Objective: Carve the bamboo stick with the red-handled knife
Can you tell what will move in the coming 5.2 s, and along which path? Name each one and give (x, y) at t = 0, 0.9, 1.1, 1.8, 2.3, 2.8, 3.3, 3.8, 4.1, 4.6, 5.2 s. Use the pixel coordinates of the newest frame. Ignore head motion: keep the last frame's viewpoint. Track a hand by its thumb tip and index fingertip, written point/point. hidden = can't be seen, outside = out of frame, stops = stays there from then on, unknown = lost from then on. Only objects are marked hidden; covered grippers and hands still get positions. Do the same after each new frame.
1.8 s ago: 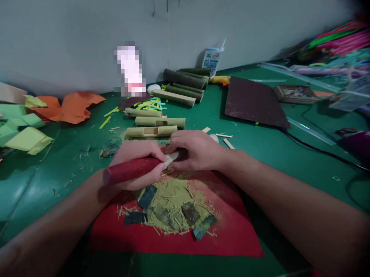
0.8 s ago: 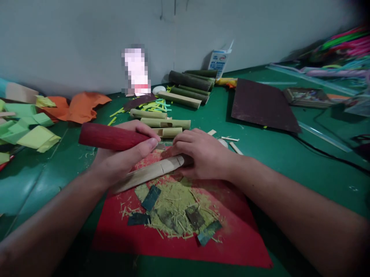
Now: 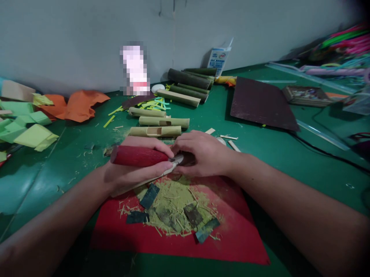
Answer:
red-handled carving knife: (145, 157) (143, 166) (137, 169) (138, 163) (143, 160) (144, 163) (143, 164) (145, 167) (137, 170) (128, 169) (131, 163)
pale marked bamboo stick: (157, 175) (172, 163) (169, 164) (168, 166) (166, 167) (172, 162) (170, 165) (174, 162) (169, 165) (165, 166) (163, 168)
left hand: (171, 165)/(174, 158) (172, 168)/(178, 163) (168, 166)/(172, 166) (166, 164)/(171, 160) (169, 164)/(173, 156) (171, 167)/(176, 159) (171, 166)/(175, 161) (173, 167)/(175, 163) (167, 166)/(169, 167) (162, 168)/(163, 170) (162, 168)/(165, 164)

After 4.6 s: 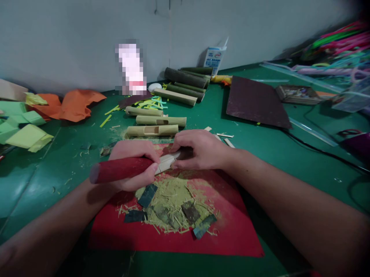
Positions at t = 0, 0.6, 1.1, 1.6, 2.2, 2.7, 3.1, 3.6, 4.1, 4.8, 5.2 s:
red-handled carving knife: (126, 168) (128, 162) (134, 138) (136, 149) (142, 155) (145, 165) (146, 165) (141, 166) (136, 164) (134, 161) (141, 143)
pale marked bamboo stick: (163, 165) (161, 166) (147, 172) (151, 172) (154, 173) (169, 165) (170, 163) (167, 164) (158, 168) (153, 170) (147, 172)
left hand: (160, 166)/(161, 169) (159, 167)/(162, 163) (149, 130)/(148, 143) (163, 153)/(162, 151) (169, 161)/(168, 153) (175, 172)/(170, 161) (171, 169)/(174, 158) (162, 170)/(171, 161) (153, 165)/(166, 160) (151, 152)/(153, 158) (149, 133)/(148, 144)

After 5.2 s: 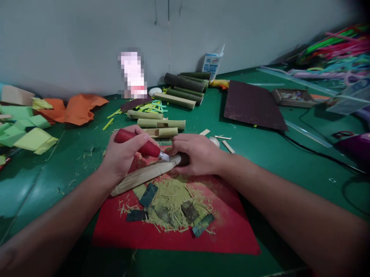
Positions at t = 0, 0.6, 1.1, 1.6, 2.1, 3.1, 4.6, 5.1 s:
red-handled carving knife: (142, 145) (141, 162) (140, 162) (142, 164) (140, 165) (120, 160) (142, 168) (122, 172)
pale marked bamboo stick: (148, 173) (165, 168) (163, 168) (165, 167) (167, 164) (154, 169) (170, 163) (160, 166)
left hand: (150, 135)/(149, 145) (164, 164)/(166, 158) (164, 162)/(170, 158) (166, 166)/(172, 160) (168, 167)/(171, 160) (156, 156)/(159, 158) (167, 163)/(172, 160) (156, 160)/(158, 162)

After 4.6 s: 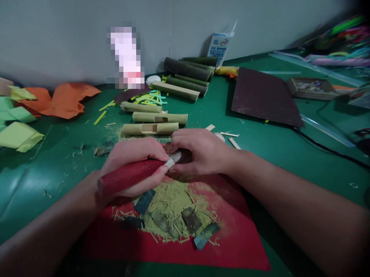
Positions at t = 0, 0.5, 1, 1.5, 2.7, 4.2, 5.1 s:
red-handled carving knife: (134, 174) (110, 180) (111, 181) (100, 166) (105, 167) (110, 176) (117, 138)
pale marked bamboo stick: (169, 163) (157, 167) (160, 166) (154, 170) (153, 171) (161, 165) (145, 173)
left hand: (165, 167)/(170, 164) (152, 163)/(154, 165) (149, 165)/(152, 167) (141, 176)/(148, 161) (149, 161)/(147, 162) (150, 163)/(152, 167) (131, 124)/(134, 135)

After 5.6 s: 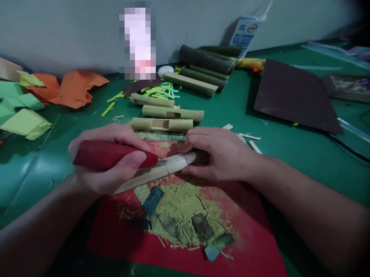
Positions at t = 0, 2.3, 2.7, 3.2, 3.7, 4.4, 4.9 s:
red-handled carving knife: hidden (138, 176) (137, 174) (139, 173) (140, 174) (142, 173) (133, 161)

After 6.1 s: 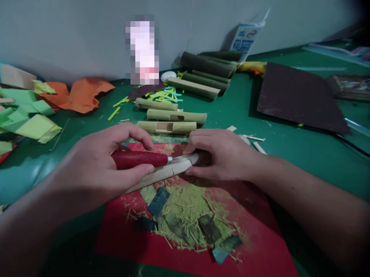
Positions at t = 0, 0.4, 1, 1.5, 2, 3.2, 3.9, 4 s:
red-handled carving knife: (142, 159) (144, 155) (142, 164) (139, 155) (148, 150) (148, 156) (148, 164) (149, 165)
pale marked bamboo stick: (160, 172) (164, 173) (178, 167) (166, 172) (164, 173) (169, 171) (176, 168) (177, 169)
left hand: (153, 161)/(150, 145) (174, 157)/(170, 151) (181, 168)/(179, 160) (167, 159)/(170, 151) (173, 157)/(174, 147) (174, 162)/(176, 153) (172, 168)/(176, 159) (173, 168)/(176, 159)

